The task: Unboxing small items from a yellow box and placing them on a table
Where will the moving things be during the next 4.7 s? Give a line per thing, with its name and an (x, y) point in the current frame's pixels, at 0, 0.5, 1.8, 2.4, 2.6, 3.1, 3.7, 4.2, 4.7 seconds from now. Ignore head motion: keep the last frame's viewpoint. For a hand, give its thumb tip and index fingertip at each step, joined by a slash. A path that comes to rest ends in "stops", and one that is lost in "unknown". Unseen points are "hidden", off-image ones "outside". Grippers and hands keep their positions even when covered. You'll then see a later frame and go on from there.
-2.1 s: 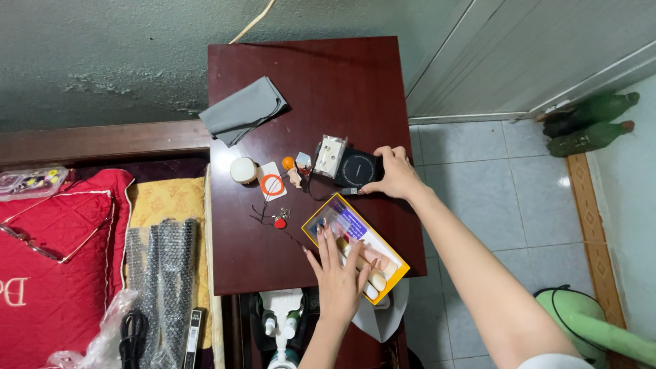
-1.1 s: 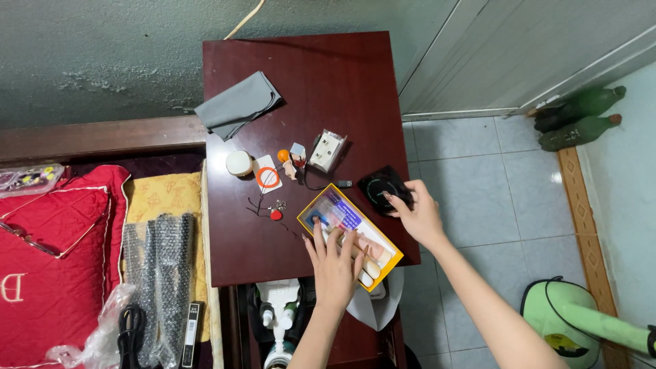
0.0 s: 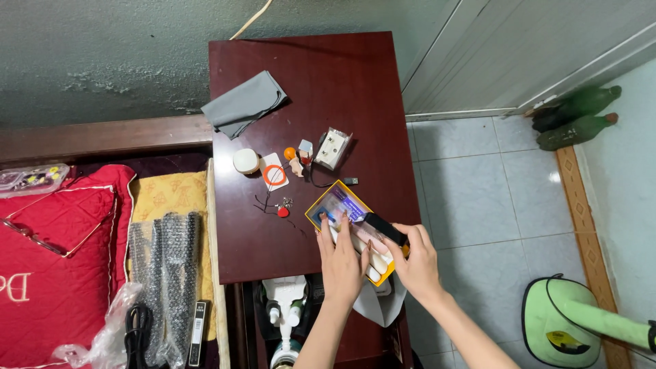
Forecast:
black square case: (384, 229) (372, 223) (377, 225) stops
short black USB cable: (323, 186) (323, 186) (323, 186) (323, 186) (323, 186) (323, 186) (331, 181) (338, 175) (356, 185)
left hand: (368, 246)/(344, 216) (367, 247)/(344, 215) (372, 218)/(360, 209) (375, 220)/(362, 211) (374, 219)/(356, 211) (342, 207)/(339, 195) (316, 203)/(317, 190) (318, 199)/(318, 186) (344, 181)/(332, 180)
right hand: (386, 240)/(394, 227) (376, 235)/(383, 221) (401, 232)/(388, 220) (402, 231)/(386, 222) (402, 230)/(387, 223) (395, 197)/(389, 189) (359, 184)/(360, 170) (369, 173)/(370, 165) (392, 168)/(390, 160)

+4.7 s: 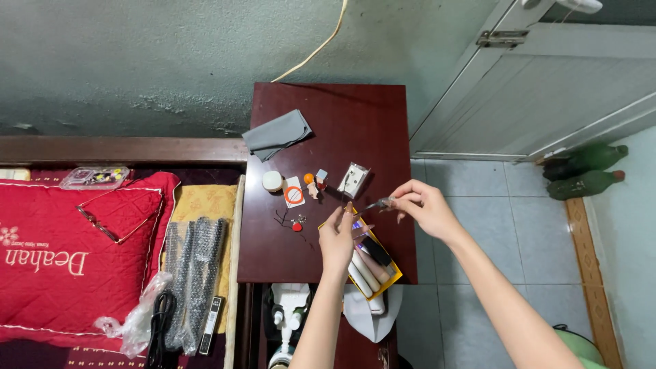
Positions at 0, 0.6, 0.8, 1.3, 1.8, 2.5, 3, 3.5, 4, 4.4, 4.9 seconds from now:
short black USB cable: (360, 212) (375, 230) (383, 238) (398, 263) (396, 279) (385, 281) (380, 282) (382, 285) (386, 279) stops
left hand: (351, 208)/(342, 206) (374, 234)/(366, 232) (382, 241)/(372, 241) (393, 267)/(390, 266) (389, 290)/(386, 294) (365, 282)/(368, 281) (364, 281)/(368, 280) (369, 286)/(370, 276) (345, 258)/(349, 251) (297, 238)/(298, 235) (299, 214)/(289, 198)
right hand: (393, 202)/(392, 195) (410, 211)/(409, 202) (410, 218)/(408, 210) (409, 254)/(410, 235) (409, 269)/(414, 266) (403, 278)/(394, 275) (392, 280)/(389, 279) (393, 296)/(387, 275) (395, 259)/(392, 254) (363, 227)/(362, 226) (353, 220)/(351, 215)

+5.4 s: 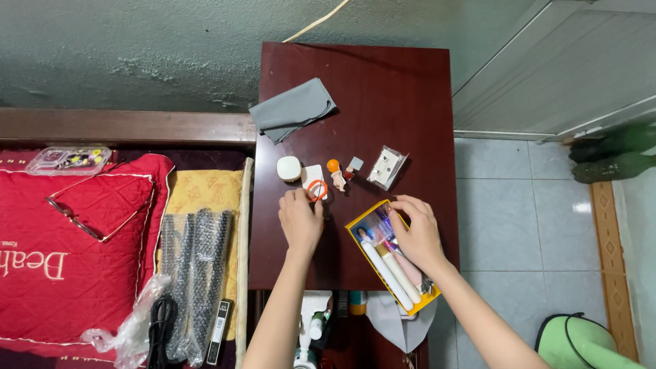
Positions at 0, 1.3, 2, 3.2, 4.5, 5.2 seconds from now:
orange ring hair tie: (317, 190) (379, 224) (367, 229) stops
black hair pins: (302, 212) (302, 212) (302, 212) (300, 216) (377, 219) (392, 229)
left hand: (318, 204)/(311, 202) (326, 222)/(332, 218) (325, 216)/(332, 217) (307, 223)/(300, 220) (349, 206)/(344, 200) (384, 202)/(382, 197)
right hand: (392, 214)/(389, 208) (387, 225)/(392, 224) (375, 223)/(375, 217) (396, 224)/(388, 218) (389, 230)/(383, 225) (405, 234)/(400, 231)

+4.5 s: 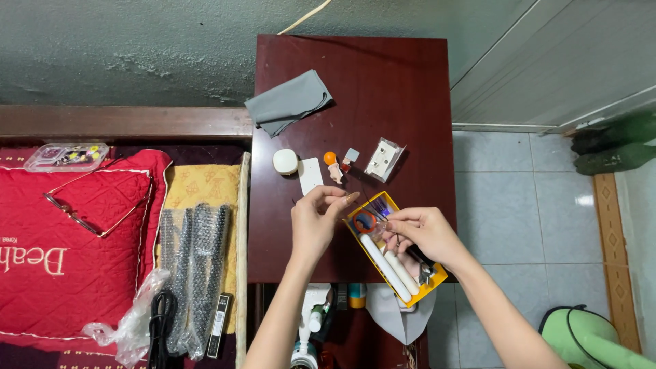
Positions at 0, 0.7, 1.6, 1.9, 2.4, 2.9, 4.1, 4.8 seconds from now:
black hair pins: (375, 213) (391, 223) hidden hidden hidden hidden hidden hidden
left hand: (347, 200)/(342, 194) (382, 196)/(380, 190) (369, 194)/(365, 189) (351, 190)/(350, 187) (377, 194)/(373, 192) (382, 201)/(378, 200) (381, 213)/(375, 202) (373, 218)/(377, 203)
right hand: (388, 224)/(381, 219) (404, 228)/(399, 225) (423, 209)/(418, 203) (427, 212)/(418, 206) (426, 215)/(417, 209) (416, 232)/(413, 221) (422, 227)/(417, 221) (428, 219)/(420, 215)

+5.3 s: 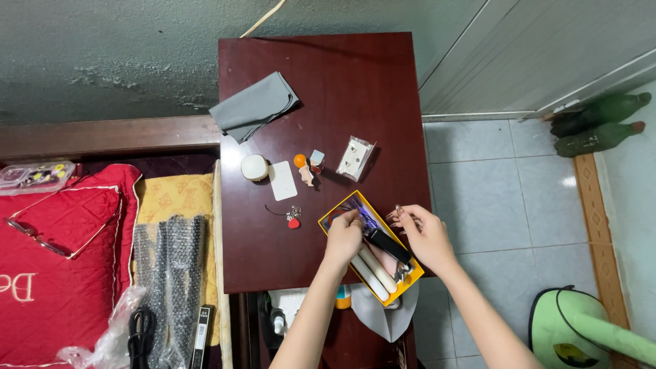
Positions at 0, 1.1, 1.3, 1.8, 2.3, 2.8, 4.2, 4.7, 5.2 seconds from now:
white card: (282, 180) (282, 180) (282, 180) (282, 180) (282, 180) (282, 180) (340, 202) (381, 207) (383, 210)
left hand: (363, 224)/(365, 213) (336, 238)/(319, 212) (335, 229)/(326, 203) (332, 220)/(326, 198) (332, 224)/(325, 201) (292, 204)/(279, 196) (333, 210)/(338, 211) (332, 212)/(328, 200) (338, 220)/(332, 198)
right hand: (401, 213)/(392, 210) (382, 218)/(382, 205) (386, 218)/(385, 203) (392, 193)/(390, 182) (363, 157)/(379, 159) (359, 159)/(380, 155) (357, 201)/(356, 198) (388, 215)/(392, 216) (388, 220)/(397, 228)

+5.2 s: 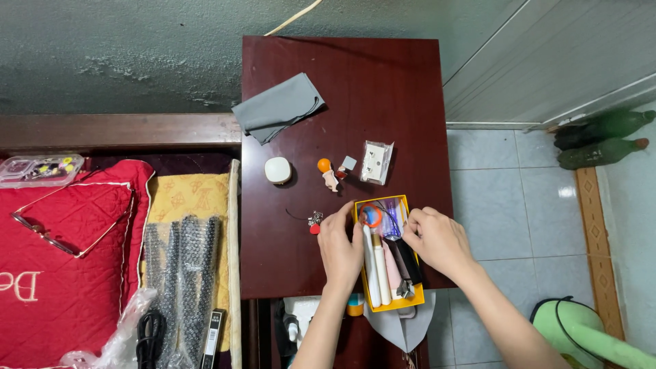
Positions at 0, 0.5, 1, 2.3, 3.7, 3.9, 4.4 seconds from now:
clear packet of earrings: (376, 163) (376, 163) (376, 163) (368, 155) (404, 214) stops
right hand: (409, 228)/(418, 238) (403, 222)/(410, 229) (409, 220)/(410, 221) (384, 155)/(398, 161) (411, 225)/(417, 231) (412, 229)/(419, 235) (404, 225)/(416, 234)

